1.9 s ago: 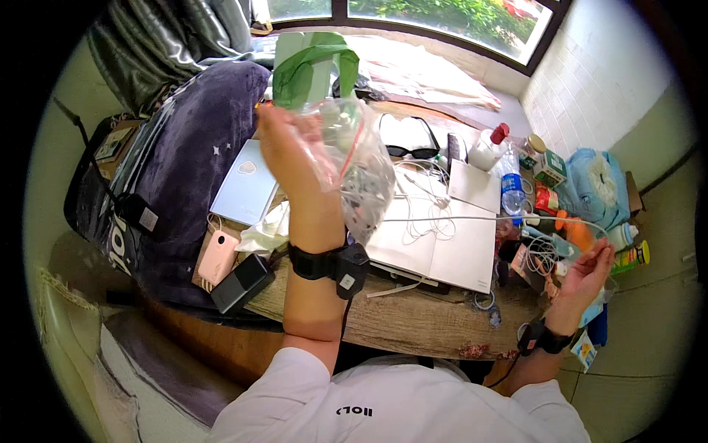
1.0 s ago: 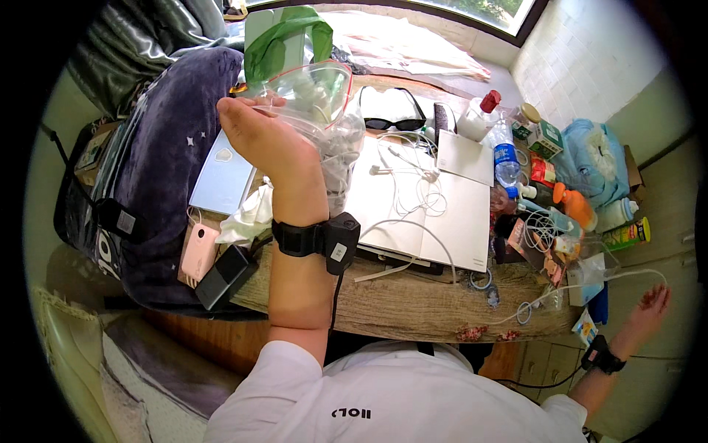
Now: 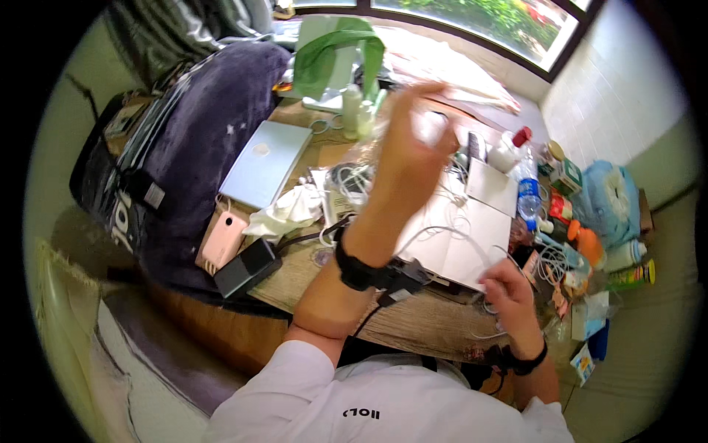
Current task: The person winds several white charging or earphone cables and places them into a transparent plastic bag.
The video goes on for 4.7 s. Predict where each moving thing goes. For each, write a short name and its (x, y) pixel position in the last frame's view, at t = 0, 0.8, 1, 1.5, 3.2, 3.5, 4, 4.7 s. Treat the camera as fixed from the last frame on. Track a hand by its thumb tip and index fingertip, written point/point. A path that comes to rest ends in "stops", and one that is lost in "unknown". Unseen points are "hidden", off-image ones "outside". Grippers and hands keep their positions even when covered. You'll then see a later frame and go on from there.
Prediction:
transparent plastic zip bag: (371, 161) (398, 157) stops
long grey-white charging cable: (470, 241) (590, 162) (562, 143) (535, 134) (533, 198) (531, 200) (507, 115) (499, 182)
left hand: (460, 120)/(441, 86) (527, 206)/(521, 170) (521, 200)/(520, 183) (466, 137)/(471, 156) (477, 227)/(484, 233) (470, 238)/(470, 247) (445, 145)/(444, 162) (503, 172)/(521, 208)
right hand: (487, 282)/(484, 279) (614, 226)/(603, 223) (602, 197)/(590, 196) (580, 180)/(572, 177) (591, 190)/(592, 173) (585, 187)/(591, 170) (583, 181)/(591, 168) (510, 191)/(519, 160)

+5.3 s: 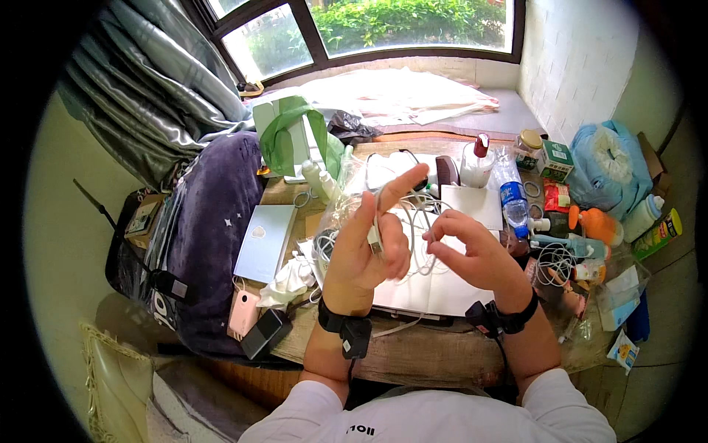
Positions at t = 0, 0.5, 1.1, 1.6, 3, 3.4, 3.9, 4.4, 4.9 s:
long grey-white charging cable: (404, 207) (400, 218) (443, 247) (373, 193) (381, 195) (377, 205) (438, 228) (408, 212) (434, 205)
left hand: (358, 184)/(413, 169) (372, 181)/(388, 155) (454, 248)/(454, 281) (314, 188)/(341, 148) (321, 199)/(353, 155) (371, 198)/(380, 150) (435, 237)/(466, 249) (392, 191)/(423, 162) (448, 209)/(443, 173)
right hand: (431, 245)/(434, 244) (433, 253)/(436, 249) (459, 254)/(477, 239) (460, 222)/(453, 222) (470, 215)/(467, 223) (447, 261)/(450, 258) (465, 232)/(472, 223) (444, 240)/(436, 209) (461, 226)/(452, 208)

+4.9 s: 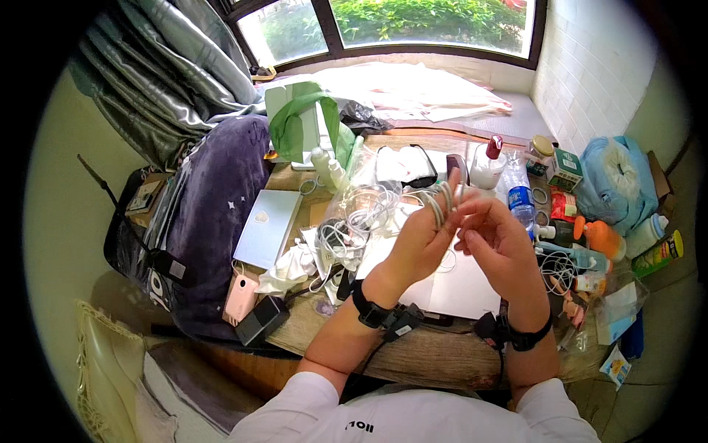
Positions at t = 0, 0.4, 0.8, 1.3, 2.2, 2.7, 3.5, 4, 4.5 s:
transparent plastic zip bag: (360, 213) (360, 213) (360, 213) (360, 213) (360, 213) (360, 213) (343, 224) (374, 221) (389, 251)
long grey-white charging cable: (442, 203) (454, 208) (425, 196) (468, 213) (466, 216) (477, 216) (477, 232) (481, 217) (452, 244)
left hand: (456, 208)/(454, 171) (451, 209)/(469, 221) (430, 203)/(443, 167) (479, 236)/(485, 215) (480, 220)/(481, 243) (484, 225)/(467, 218) (410, 184)/(398, 199) (451, 237)/(433, 240) (472, 300)/(467, 296)
right hand: (469, 226)/(461, 208) (491, 206)/(483, 187) (463, 233)/(462, 236) (476, 248)/(480, 247) (499, 207)/(465, 191) (493, 213)/(480, 211) (487, 206)/(482, 208) (502, 193)/(490, 202) (441, 232)/(442, 228)

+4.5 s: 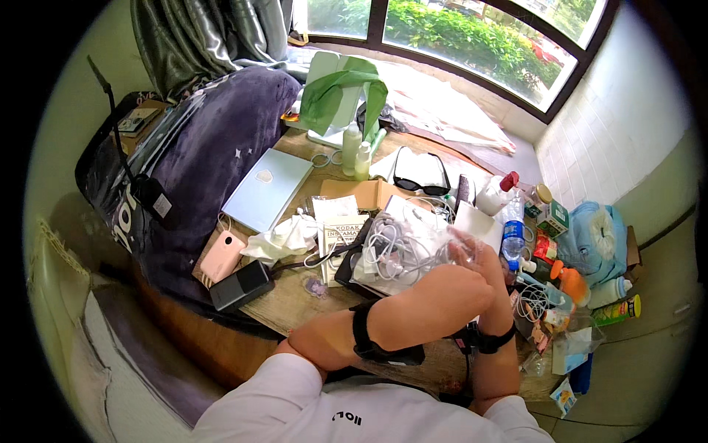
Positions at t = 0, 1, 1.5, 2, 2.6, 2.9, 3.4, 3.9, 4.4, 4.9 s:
transparent plastic zip bag: (407, 244) (406, 271) (443, 312) (453, 282) (415, 312) (428, 312) stops
long grey-white charging cable: (457, 253) (439, 282) hidden hidden hidden hidden hidden hidden hidden hidden
short white charging cable: (317, 256) (317, 256) (317, 256) (317, 256) (317, 256) (317, 247) (332, 187) (456, 269) (427, 210) (422, 269)
left hand: (470, 305)/(467, 300) (473, 327)/(472, 325) (462, 277)/(456, 264) (479, 280)/(467, 284) (404, 264)/(399, 266) (319, 250)/(310, 245) (326, 194)/(326, 195) (437, 278)/(451, 275) (306, 190)/(353, 139) (407, 257)/(424, 210)
right hand: (453, 239)/(449, 236) (463, 291)/(451, 259) (465, 300)/(447, 291) (424, 289)/(429, 293) (455, 299)/(434, 292) (462, 272)/(472, 262) (458, 293)/(453, 270) (441, 284)/(449, 229) (469, 257)/(471, 258) (460, 286)/(461, 281)

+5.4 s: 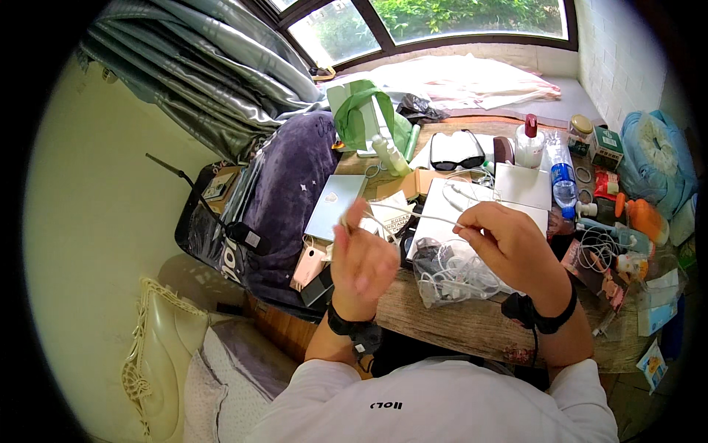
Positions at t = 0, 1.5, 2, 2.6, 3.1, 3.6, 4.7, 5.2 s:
transparent plastic zip bag: (456, 272) (456, 272) (456, 272) (483, 270) (464, 280) (460, 275) (466, 272) (466, 272)
short white charging cable: (389, 216) (477, 211) (525, 233) (520, 244) hidden hidden hidden hidden
white wired earphones: (462, 195) (462, 195) (462, 195) (462, 195) (462, 195) (462, 195) (462, 195) (482, 207)
left hand: (326, 228)/(357, 203) (477, 217)/(489, 211) (500, 244)/(504, 237) (493, 239)/(482, 248) (457, 238)/(448, 245) (452, 239)/(447, 250) (452, 200)/(451, 193) (450, 212)/(450, 208)
right hand: (464, 232)/(464, 228) (473, 232)/(469, 209) (536, 235)/(535, 238) (531, 246)/(523, 244) (468, 267)/(465, 258) (446, 289)/(447, 289) (526, 245)/(526, 246) (531, 205)/(531, 205)

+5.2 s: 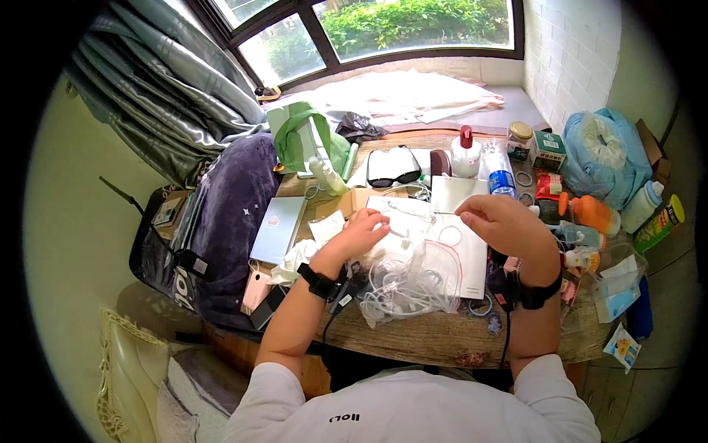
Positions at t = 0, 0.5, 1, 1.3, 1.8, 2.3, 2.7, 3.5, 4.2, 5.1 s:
white wired earphones: (418, 219) (423, 218) (405, 195) (398, 151) (324, 145) (286, 59) outside (589, 176) (535, 95) (509, 351)
left hand: (388, 227)/(389, 223) (394, 234)/(395, 233) (367, 180)/(385, 155) (351, 138)/(377, 111) (247, 175)/(266, 163) (195, 90)/(193, 93) (175, 77)/(166, 97) (228, 188)/(212, 199) (203, 157)/(197, 174) (229, 180)/(215, 191)
right hand: (465, 214)/(466, 214) (465, 197)/(461, 189) (448, 168)/(425, 157) (414, 143)/(429, 148) (411, 130)/(438, 137) (449, 78)/(485, 110) (625, 71)/(648, 99) unknown

